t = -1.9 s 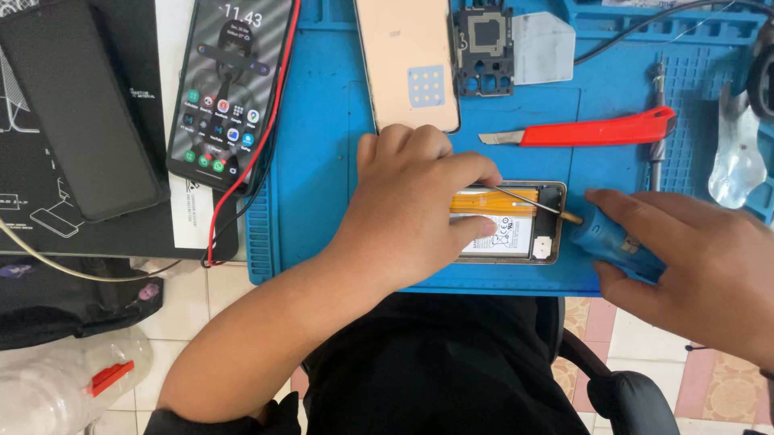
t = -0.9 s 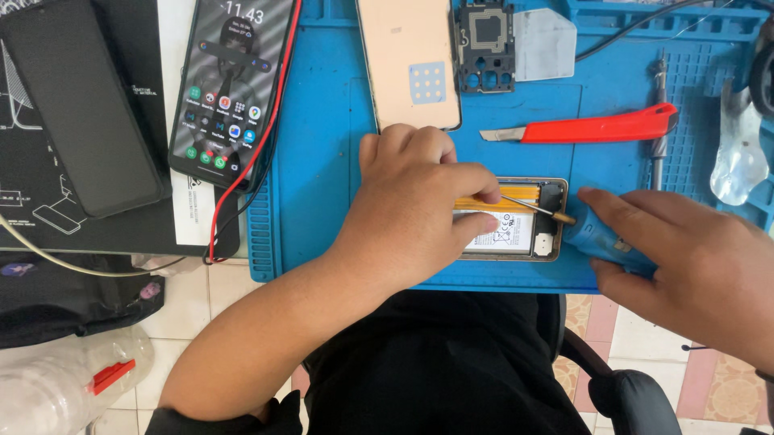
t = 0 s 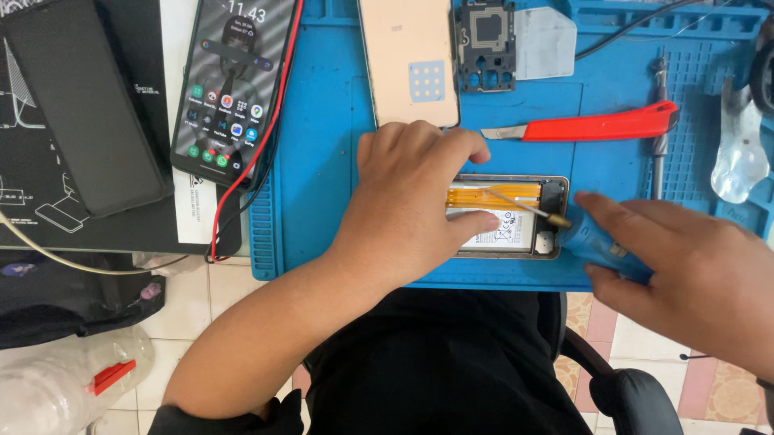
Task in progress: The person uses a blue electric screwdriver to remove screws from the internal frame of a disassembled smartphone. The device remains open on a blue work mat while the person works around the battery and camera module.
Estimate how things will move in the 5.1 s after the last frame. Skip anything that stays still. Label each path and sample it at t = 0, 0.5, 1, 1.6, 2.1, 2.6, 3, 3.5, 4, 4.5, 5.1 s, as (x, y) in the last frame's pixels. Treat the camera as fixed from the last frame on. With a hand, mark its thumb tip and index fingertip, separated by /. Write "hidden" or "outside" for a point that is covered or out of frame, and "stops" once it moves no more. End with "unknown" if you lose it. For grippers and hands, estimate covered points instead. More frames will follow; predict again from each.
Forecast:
blue electric screwdriver: (596, 242) (574, 263) (575, 269) (578, 273) (560, 272) (556, 270) (556, 270) (553, 269) (562, 269) (572, 261) (574, 263)
left hand: (494, 227)/(480, 164) (494, 225)/(476, 169) (492, 226)/(470, 174) (472, 243)/(466, 165) (472, 241)/(464, 149) (474, 240)/(463, 150) (475, 240)/(463, 149) (476, 232)/(458, 146) (455, 222)/(449, 143) (442, 171)/(447, 162) (450, 171)/(455, 129)
right hand: (592, 270)/(582, 191) (562, 295)/(573, 212) (566, 305)/(582, 227) (569, 305)/(586, 232) (550, 307)/(561, 229) (548, 305)/(561, 227) (548, 306)/(557, 226) (543, 303)/(557, 225) (554, 300)/(562, 223) (563, 294)/(577, 219) (565, 299)/(570, 220)

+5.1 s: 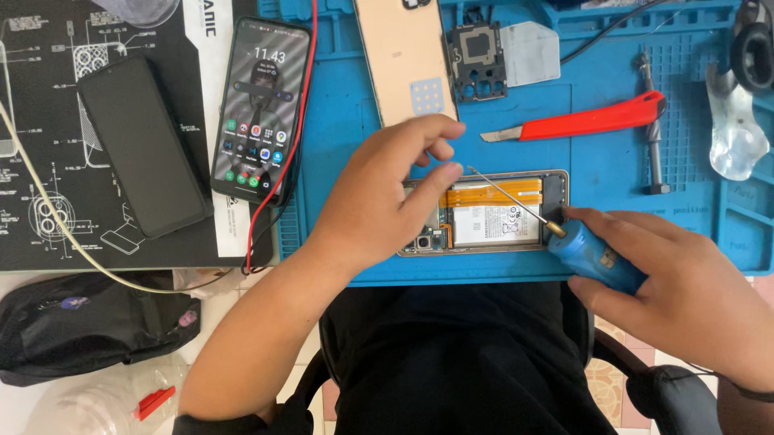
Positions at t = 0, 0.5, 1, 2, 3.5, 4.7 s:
blue electric screwdriver: (585, 253) (600, 311) (601, 347) (676, 272) (686, 280) (661, 270)
left hand: (454, 172)/(454, 135) (470, 284)/(458, 280) (387, 335)/(378, 330) (168, 263)/(145, 246) (460, 263)/(383, 175) (460, 260)/(391, 177)
right hand: (580, 288)/(576, 212) (592, 348)/(562, 257) (599, 379)/(571, 316) (657, 282)/(644, 206) (680, 304)/(662, 242) (665, 291)/(630, 233)

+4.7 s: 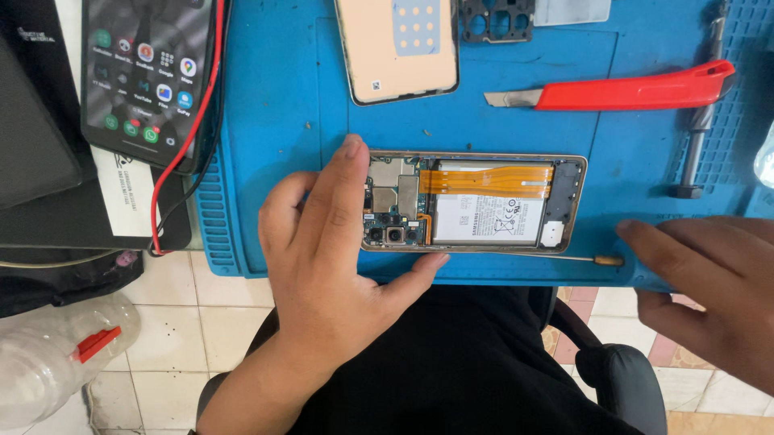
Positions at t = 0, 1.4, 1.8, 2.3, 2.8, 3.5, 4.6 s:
blue electric screwdriver: (651, 268) (651, 282) (653, 280) (650, 277) (634, 276) (616, 273) (609, 262)
left hand: (437, 254)/(356, 149) (446, 257)/(373, 156) (448, 256)/(375, 160) (446, 258)/(377, 160) (444, 262)/(384, 164) (445, 262)/(386, 167) (445, 255)/(370, 157)
right hand: (649, 289)/(627, 225) (630, 307)/(634, 248) (632, 303)/(638, 243) (630, 302)/(636, 241) (622, 302)/(621, 244) (606, 301)/(603, 239) (615, 287)/(591, 227)

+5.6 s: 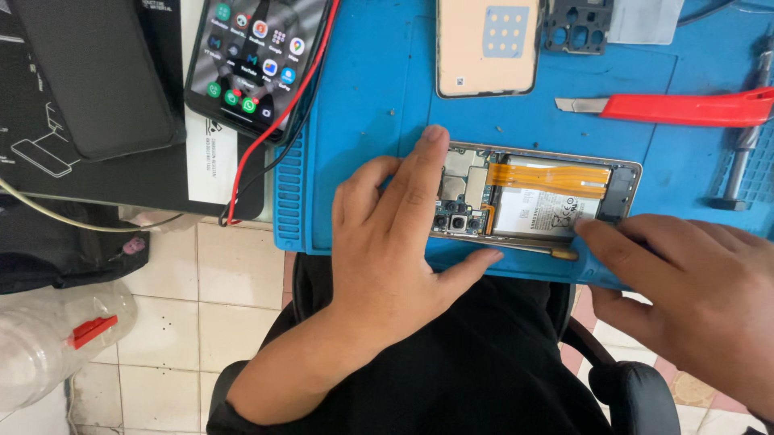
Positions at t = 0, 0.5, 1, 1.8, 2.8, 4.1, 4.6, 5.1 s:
blue electric screwdriver: (600, 263) (582, 271) (594, 269) (601, 235) (604, 211) (659, 283) (679, 277) (696, 272)
left hand: (493, 255)/(434, 132) (436, 248)/(433, 110) (439, 242)/(434, 107) (437, 241)/(416, 94) (440, 244)/(401, 92) (358, 343)/(351, 337) (157, 227)/(142, 230) (107, 182)/(110, 204)
right hand: (606, 294)/(588, 230) (578, 301)/(576, 236) (588, 297)/(586, 236) (603, 256)/(602, 194) (591, 225)/(597, 158) (606, 273)/(611, 216) unknown

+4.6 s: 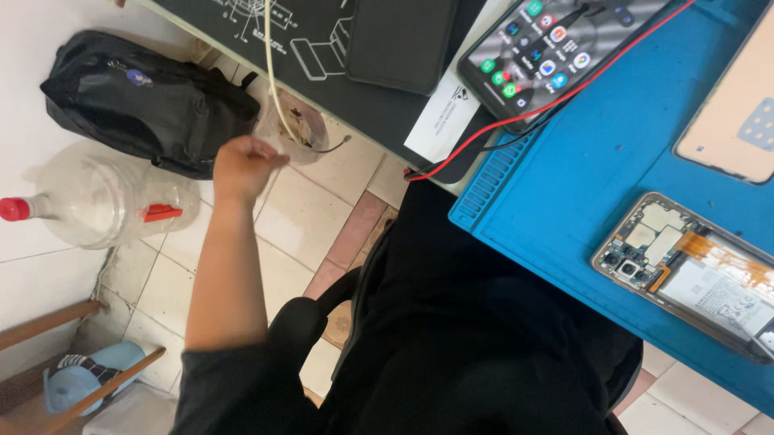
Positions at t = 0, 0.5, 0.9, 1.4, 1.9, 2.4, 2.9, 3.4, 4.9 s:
blue electric screwdriver: (773, 423) outside outside outside outside outside (773, 333) outside (762, 337)
left hand: (298, 153)/(284, 150) (283, 98)/(271, 117) (381, 315)/(392, 291) (639, 320)/(696, 152) (635, 308)/(684, 152) (638, 308)/(681, 156) stops

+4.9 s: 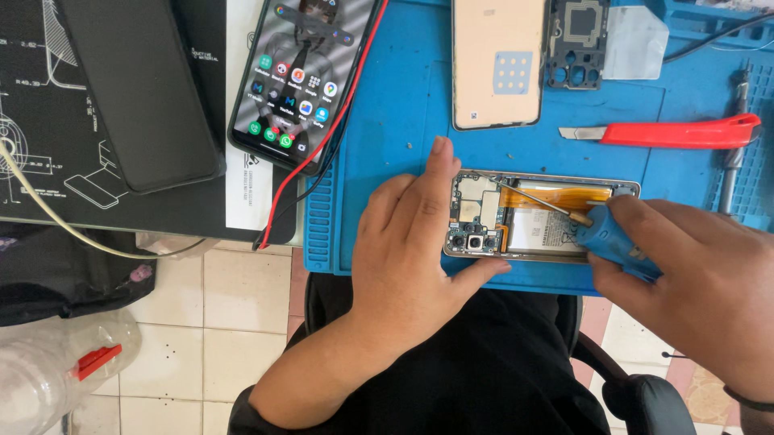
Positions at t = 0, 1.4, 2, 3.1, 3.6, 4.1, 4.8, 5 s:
blue electric screwdriver: (613, 240) (600, 234) (639, 296) hidden (674, 364) (638, 388) (598, 386) (598, 383)
open smartphone with exposed battery: (539, 217) (541, 218) (539, 217) (539, 217) (539, 217) (544, 219) (529, 224) (518, 223)
left hand: (502, 270)/(437, 140) (502, 271)/(426, 137) (478, 295)/(465, 240) (157, 238)/(125, 229) (278, 335)/(278, 327) (536, 288)/(583, 197) (588, 359)/(622, 293) (559, 368)/(630, 305)
right hand: (601, 256)/(622, 203) (587, 253)/(607, 194) (614, 317)/(619, 252) unknown

